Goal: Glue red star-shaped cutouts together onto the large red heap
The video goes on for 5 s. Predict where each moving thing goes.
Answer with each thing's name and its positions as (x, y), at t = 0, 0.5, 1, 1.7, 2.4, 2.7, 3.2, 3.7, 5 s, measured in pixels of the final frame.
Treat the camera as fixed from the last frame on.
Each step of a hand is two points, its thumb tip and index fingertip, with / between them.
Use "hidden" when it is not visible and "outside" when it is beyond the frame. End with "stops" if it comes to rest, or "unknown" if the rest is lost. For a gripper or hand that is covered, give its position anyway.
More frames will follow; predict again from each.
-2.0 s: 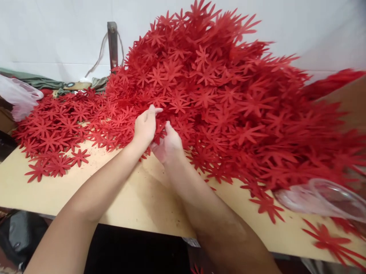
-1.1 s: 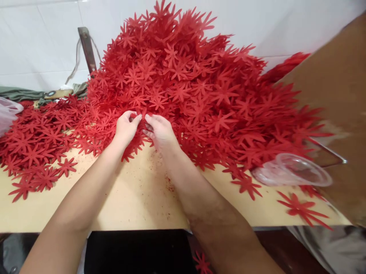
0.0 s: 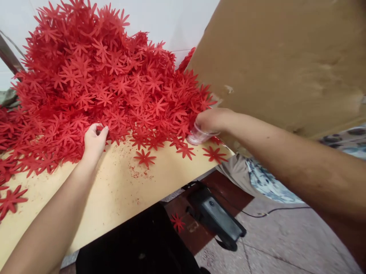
small stack of red star-shaped cutouts: (101, 129) (106, 128) (104, 128) (113, 124) (109, 128) (112, 132) (112, 125) stops
red star-shaped cutout: hidden hidden hidden hidden (106, 125) (98, 125) hidden hidden hidden
left hand: (108, 127)/(105, 129) (112, 126)/(108, 129) (99, 123)/(100, 125) (116, 127)/(114, 126) (112, 126)/(110, 126) (92, 119)/(92, 121) (100, 120)/(100, 115) (115, 128)/(114, 124) (113, 123)/(111, 122)

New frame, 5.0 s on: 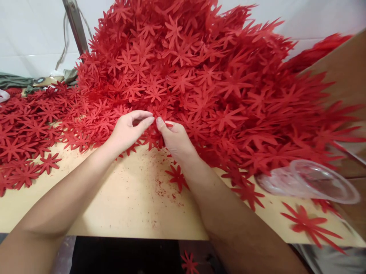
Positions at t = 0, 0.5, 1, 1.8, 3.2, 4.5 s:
small stack of red star-shaped cutouts: (157, 123) (152, 124) (148, 134) (154, 125) (153, 138) (157, 131)
red star-shaped cutout: hidden (149, 121) (136, 116) hidden hidden hidden
left hand: (156, 119)/(153, 118) (152, 118)/(148, 123) (129, 106)/(129, 110) (151, 124)/(152, 120) (130, 108)/(119, 94) (157, 143)/(165, 128)
right hand: (153, 116)/(158, 133) (149, 121)/(147, 136) (137, 140)/(141, 136) (149, 122)/(148, 135) (141, 127)/(145, 136) (153, 120)/(159, 128)

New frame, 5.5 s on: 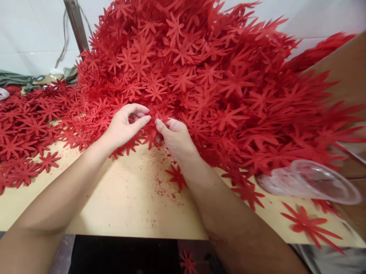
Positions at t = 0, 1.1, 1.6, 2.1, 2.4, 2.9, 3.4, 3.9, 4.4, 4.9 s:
small stack of red star-shaped cutouts: (158, 120) (153, 123) (152, 126) (152, 130) (159, 121) (153, 125) (159, 124) (160, 123) (154, 122) (177, 117)
red star-shaped cutout: hidden hidden (150, 120) (122, 100) hidden hidden hidden hidden hidden hidden
left hand: (150, 119)/(148, 117) (149, 123)/(152, 118) (146, 116)/(147, 119) (121, 93)/(119, 98) (141, 114)/(140, 107) (149, 120)/(146, 117) (144, 117)/(145, 110) (143, 108)/(143, 114) (149, 119)/(145, 123) (139, 112)/(136, 116)
right hand: (151, 118)/(154, 126) (143, 130)/(146, 128) (143, 132)/(144, 129) (141, 132)/(150, 131) (151, 118)/(156, 125) (141, 130)/(146, 127) (150, 125)/(154, 133) (155, 126)/(158, 127) (148, 126)/(150, 121) (160, 114)/(166, 122)

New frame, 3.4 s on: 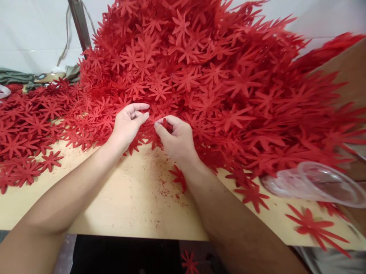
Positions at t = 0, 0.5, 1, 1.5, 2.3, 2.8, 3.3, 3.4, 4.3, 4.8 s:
small stack of red star-shaped cutouts: (164, 124) (164, 123) (158, 122) (182, 116) (172, 116) (165, 119) (159, 120) (158, 125) (162, 119) (159, 121)
left hand: (148, 117)/(149, 110) (148, 108)/(147, 114) (152, 118)/(149, 123) (143, 111)/(139, 115) (129, 106)/(126, 105) (153, 115)/(155, 114) (152, 119)/(154, 119) (149, 115)/(150, 116) (156, 120)/(158, 120) (151, 115)/(151, 117)
right hand: (154, 125)/(158, 132) (159, 126)/(162, 127) (152, 126)/(154, 120) (165, 113)/(171, 122) (164, 113)/(171, 122) (156, 119)/(161, 126) (154, 123)/(153, 127) (150, 129)/(151, 126) (155, 120)/(157, 129) (150, 125)/(154, 128)

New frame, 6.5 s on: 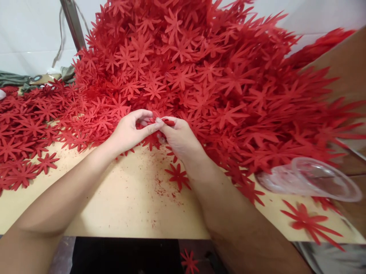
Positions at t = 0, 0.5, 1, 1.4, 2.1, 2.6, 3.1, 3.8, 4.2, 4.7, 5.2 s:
small stack of red star-shaped cutouts: (161, 122) (153, 118) (163, 119) (165, 118) (163, 119) (161, 118) (173, 114) (158, 115) (157, 125) (160, 117) (158, 120)
red star-shaped cutout: hidden (150, 116) (138, 113) (144, 117) hidden hidden hidden hidden hidden hidden hidden
red star-shaped cutout: hidden hidden hidden hidden hidden hidden hidden (154, 110) (128, 102) (134, 103) (137, 110)
left hand: (162, 126)/(157, 119) (145, 116)/(143, 119) (141, 114)/(135, 115) (146, 118)/(140, 122) (151, 124)/(151, 124) (153, 125)/(155, 120) (133, 114)/(136, 105) (151, 119)/(152, 118) (129, 105)/(128, 109) (132, 104)/(127, 113) (139, 112)/(136, 113)
right hand: (149, 116)/(158, 128) (153, 113)/(151, 126) (154, 119)/(155, 121) (159, 112)/(160, 115) (161, 112)/(157, 115) (154, 118)/(158, 116) (164, 111)/(170, 116) (152, 116)/(151, 127) (144, 123)/(154, 132) (152, 113)/(158, 129) (149, 122)/(154, 126)

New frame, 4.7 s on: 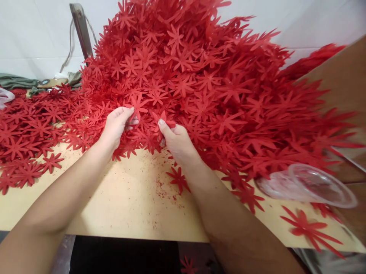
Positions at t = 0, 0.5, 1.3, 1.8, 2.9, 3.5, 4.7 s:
small stack of red star-shaped cutouts: (162, 121) (160, 125) (157, 123) (158, 127) (152, 129) (162, 125) (159, 125)
red star-shaped cutout: (138, 107) (141, 114) hidden hidden hidden hidden hidden
left hand: (135, 109)/(131, 116) (142, 116)/(139, 117) (142, 121)/(143, 113) (157, 130)/(156, 121) (151, 125)/(145, 131) (155, 129)/(151, 130) (155, 125)/(143, 134)
right hand: (155, 118)/(160, 133) (151, 126)/(156, 129) (153, 121)/(150, 127) (157, 116)/(143, 130) (148, 127)/(151, 125) (167, 118)/(169, 115) (165, 114)/(163, 114)

